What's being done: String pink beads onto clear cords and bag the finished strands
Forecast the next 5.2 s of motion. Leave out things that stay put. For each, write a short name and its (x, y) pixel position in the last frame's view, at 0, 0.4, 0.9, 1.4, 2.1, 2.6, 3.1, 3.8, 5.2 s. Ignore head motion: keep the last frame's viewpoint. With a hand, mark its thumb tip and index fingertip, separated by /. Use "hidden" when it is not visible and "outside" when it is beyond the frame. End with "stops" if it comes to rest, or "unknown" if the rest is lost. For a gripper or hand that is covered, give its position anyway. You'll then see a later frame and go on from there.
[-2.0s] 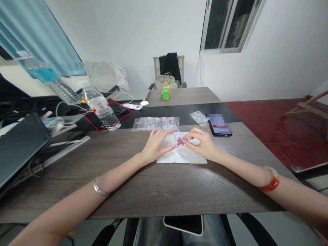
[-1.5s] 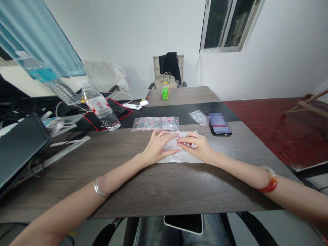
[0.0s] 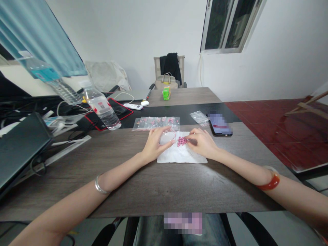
small clear zip bag: (167, 138) (167, 138) (171, 143) (170, 142) (166, 136) (164, 134) (168, 138) (172, 145) (171, 142)
left hand: (174, 141)/(172, 128) (175, 143)/(174, 130) (179, 151)/(179, 136) (178, 146)/(177, 134) (172, 137)/(171, 127) (171, 135)/(168, 126) (175, 142)/(173, 131) (181, 154)/(182, 139) (180, 151)/(178, 134)
right hand: (188, 142)/(184, 140) (189, 138)/(185, 140) (183, 142)/(180, 147) (182, 146)/(173, 144) (186, 138)/(181, 135) (186, 143)/(186, 143) (184, 143)/(185, 145) (180, 146)/(176, 147) (185, 138)/(182, 139)

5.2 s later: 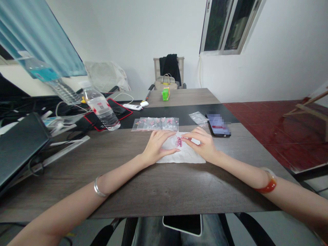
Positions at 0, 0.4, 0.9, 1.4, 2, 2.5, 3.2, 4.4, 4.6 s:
small clear zip bag: (170, 143) (171, 144) (170, 141) (171, 141) (178, 142) (178, 146) (177, 146) (177, 150) (177, 151)
left hand: (179, 151)/(177, 134) (181, 153)/(179, 136) (179, 148)/(175, 132) (180, 144)/(175, 128) (174, 136)/(174, 137) (172, 137)/(171, 144) (171, 135)/(170, 139) (176, 142)/(175, 148) (176, 142)/(175, 147)
right hand: (184, 139)/(181, 139) (179, 144)/(178, 143) (175, 146)/(182, 145) (176, 142)/(179, 144) (185, 135)/(189, 132) (182, 137)/(183, 140) (182, 137)/(182, 140) (178, 144)/(178, 146) (178, 144)/(177, 146)

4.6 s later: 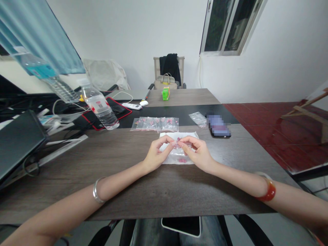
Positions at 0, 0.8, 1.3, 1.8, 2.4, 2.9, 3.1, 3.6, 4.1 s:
small clear zip bag: (177, 152) (178, 151) (176, 149) (174, 141) (182, 114) (176, 121) (175, 124) stops
left hand: (176, 143)/(175, 147) (176, 144)/(175, 147) (172, 141)/(172, 146) (168, 133)/(168, 136) (178, 110)/(179, 117) (173, 122)/(176, 121) (172, 126)/(175, 124) (171, 127)/(176, 121) (170, 129)/(173, 119)
right hand: (178, 144)/(177, 146) (180, 143)/(179, 145) (180, 143)/(177, 145) (182, 137)/(176, 136) (186, 110)/(184, 109) (179, 120)/(176, 117) (178, 123)/(174, 122) (177, 128)/(174, 120) (191, 126)/(192, 115)

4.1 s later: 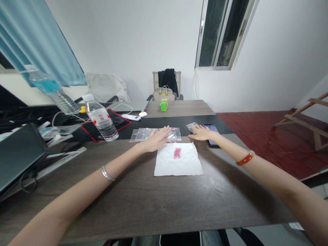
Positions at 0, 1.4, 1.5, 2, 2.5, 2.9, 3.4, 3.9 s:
small clear zip bag: (193, 128) (168, 159) (167, 160) (167, 166) (167, 166) (169, 170) stops
left hand: (169, 140)/(172, 130) (174, 161)/(174, 144) (173, 163)/(172, 147) (177, 176)/(172, 148) (178, 175)/(174, 154) (181, 186)/(177, 154) (181, 183)/(177, 153) (180, 182)/(174, 151)
right hand: (189, 136)/(189, 126) (170, 155)/(169, 148) (171, 158)/(169, 155) (169, 167)/(172, 167) (169, 168)/(172, 167) (169, 166)/(178, 163) (171, 165)/(181, 162) (171, 165)/(168, 162)

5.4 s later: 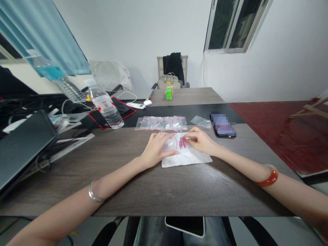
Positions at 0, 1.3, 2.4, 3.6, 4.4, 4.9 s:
left hand: (178, 153)/(177, 135) (175, 144)/(172, 130) (179, 153)/(177, 135) (179, 153)/(177, 133) (180, 153)/(178, 136) (180, 154)/(178, 137)
right hand: (188, 140)/(183, 141) (183, 145)/(188, 143) (183, 141)/(184, 143) (181, 147)/(179, 145) (183, 139)/(182, 140) (180, 146)/(177, 147)

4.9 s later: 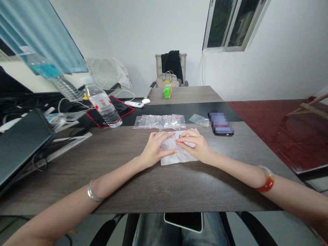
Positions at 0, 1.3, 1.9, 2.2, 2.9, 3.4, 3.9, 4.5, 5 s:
left hand: (178, 152)/(177, 135) (177, 152)/(175, 134) (178, 152)/(175, 136) (178, 153)/(176, 137) (175, 145)/(174, 132) (175, 146)/(174, 132) (176, 146)/(174, 133) (176, 147)/(175, 134) (178, 151)/(176, 137)
right hand: (178, 144)/(175, 145) (181, 143)/(182, 144) (180, 145)/(181, 145) (178, 142)/(180, 143) (185, 134)/(181, 133) (185, 138)/(178, 137) (185, 138)/(180, 139) (184, 138)/(182, 141) (181, 141)/(180, 143)

